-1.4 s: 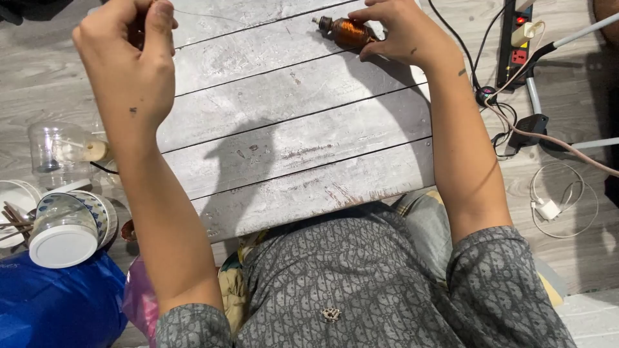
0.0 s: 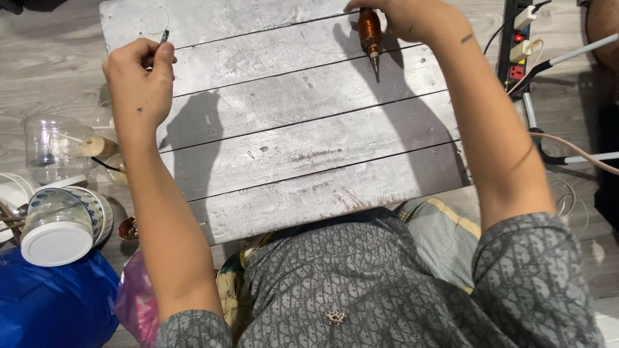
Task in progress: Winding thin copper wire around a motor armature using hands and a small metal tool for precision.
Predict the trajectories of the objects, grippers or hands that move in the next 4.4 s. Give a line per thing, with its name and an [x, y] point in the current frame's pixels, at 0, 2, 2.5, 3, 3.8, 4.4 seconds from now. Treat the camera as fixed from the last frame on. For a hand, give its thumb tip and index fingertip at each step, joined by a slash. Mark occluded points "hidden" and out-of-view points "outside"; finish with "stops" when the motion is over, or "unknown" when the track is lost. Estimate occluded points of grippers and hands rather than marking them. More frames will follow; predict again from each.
copper-wound motor armature: [369, 31] [402, 19] [406, 3] [393, 8] [347, 42] [349, 46]
thin metal rod wrapped in copper wire: [158, 50] hidden hidden hidden [274, 120] [260, 120]
right hand: [382, 30]/[355, 7] [424, 30]/[412, 8] [424, 22]/outside [413, 21]/outside [374, 34]/[365, 14] [376, 37]/[366, 18]

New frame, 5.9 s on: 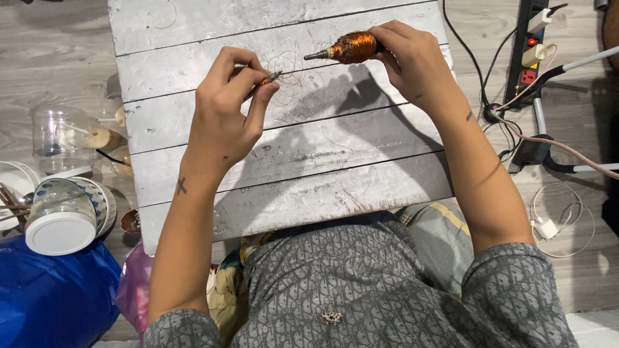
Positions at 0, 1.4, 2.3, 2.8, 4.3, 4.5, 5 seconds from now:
copper-wound motor armature: [355, 47] [388, 21] [381, 40] [353, 38] [374, 27] [359, 37] [359, 37]
thin metal rod wrapped in copper wire: [259, 85] [223, 83] [174, 194] [291, 148] hidden [321, 106] [286, 99]
left hand: [275, 83]/[272, 84] [237, 81]/[239, 88] [198, 187]/[200, 186] [307, 151]/[301, 149] [328, 107]/[328, 106] [337, 109]/[335, 109] [297, 99]/[293, 97]
right hand: [379, 53]/[366, 31] [377, 55]/[371, 42] [389, 66]/[393, 63] [357, 74]/[358, 61] [386, 58]/[364, 14] [418, 13]/outside [300, 102]/[291, 35]

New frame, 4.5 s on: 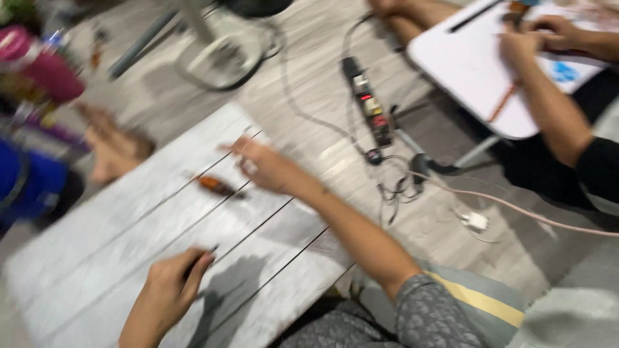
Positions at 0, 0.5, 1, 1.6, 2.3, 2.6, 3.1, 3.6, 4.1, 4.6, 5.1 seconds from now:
thin metal rod wrapped in copper wire: [193, 267] [149, 286] [151, 290] [158, 285] [160, 289] [149, 271] [165, 283] [136, 278] [110, 283] outside outside
left hand: [208, 262]/[209, 261] [159, 282]/[155, 282] [163, 286]/[152, 285] [176, 271]/[181, 273] [170, 287]/[177, 282] [157, 269]/[163, 266] [174, 279]/[181, 275] [152, 270]/[153, 277] [117, 271]/[124, 271] outside outside
right hand: [243, 166]/[219, 147] [151, 293]/[133, 242] [181, 269]/[185, 270] [188, 260]/[190, 259] [183, 248]/[182, 250] [180, 264]/[178, 265] [185, 252]/[184, 253] [169, 263]/[160, 261] [163, 264]/[162, 264] [183, 257]/[170, 251] [176, 264]/[171, 260]

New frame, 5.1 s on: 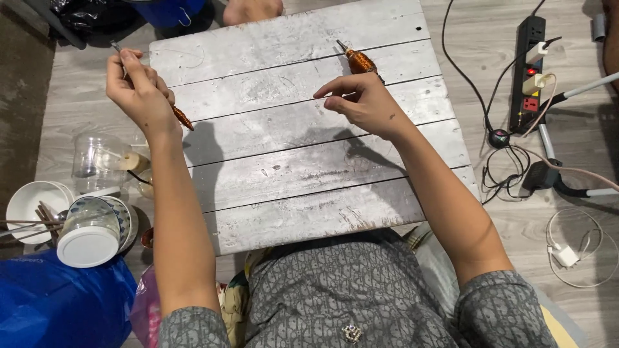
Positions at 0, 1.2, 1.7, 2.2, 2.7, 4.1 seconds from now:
thin metal rod wrapped in copper wire: [155, 88] [288, 127] [289, 135] [275, 122] [271, 119] [284, 143]
left hand: [124, 51]/[143, 58] [297, 133]/[300, 133] [306, 149]/[306, 146] [296, 134]/[299, 132] [293, 129]/[292, 131] [300, 154]/[304, 156]
right hand: [322, 104]/[317, 99] [312, 123]/[310, 121] [314, 113]/[314, 111] [309, 123]/[306, 122] stops

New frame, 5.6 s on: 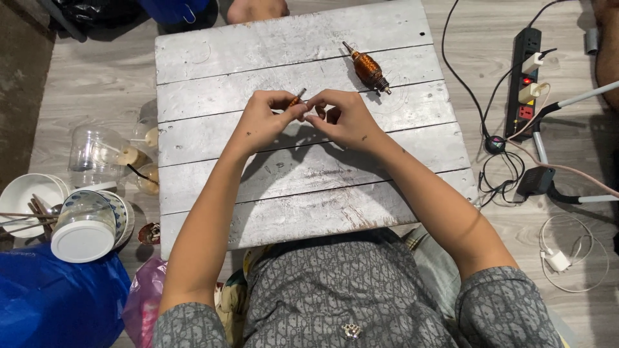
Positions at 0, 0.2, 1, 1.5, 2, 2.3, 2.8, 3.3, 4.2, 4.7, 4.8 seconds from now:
thin metal rod wrapped in copper wire: [285, 108] [276, 99] [276, 108] [278, 109] [281, 109] [281, 110] [281, 111] [284, 114] [278, 112] [270, 99] [263, 95]
left hand: [302, 108]/[304, 108] [296, 94]/[296, 96] [296, 91]/[296, 96] [302, 95]/[297, 101] [304, 99]/[299, 103] [304, 100]/[299, 103] [304, 96]/[301, 102] [312, 107]/[303, 110] [305, 99]/[307, 102] [279, 66]/[279, 76] [270, 60]/[269, 68]
right hand: [310, 117]/[306, 108] [313, 117]/[307, 86] [318, 106]/[317, 81] [325, 102]/[319, 88] [331, 89]/[321, 81] [343, 100]/[325, 85] [332, 86]/[335, 97] [332, 91]/[325, 75] [333, 94]/[344, 107] [332, 97]/[336, 111] [330, 99]/[330, 111]

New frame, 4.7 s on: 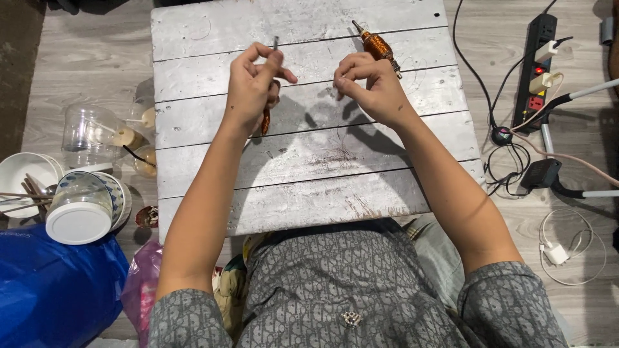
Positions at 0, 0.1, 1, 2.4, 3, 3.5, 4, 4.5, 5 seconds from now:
thin metal rod wrapped in copper wire: [270, 87] [263, 82] [195, 65] [291, 84] [294, 105] [295, 97] [282, 90] [283, 105] [280, 90]
left hand: [280, 52]/[279, 62] [270, 45]/[269, 54] [172, 24]/[188, 35] [312, 74]/[306, 81] [309, 116]/[308, 105] [308, 99]/[306, 99] [309, 80]/[300, 90] [305, 105]/[307, 104] [296, 85]/[296, 98]
right hand: [335, 85]/[339, 101] [333, 87]/[332, 100] [338, 72]/[329, 72] [315, 86]/[314, 75] [324, 96]/[323, 96] [321, 96]/[321, 95] [322, 89]/[323, 97] [317, 95]/[320, 91] [314, 94]/[315, 93]

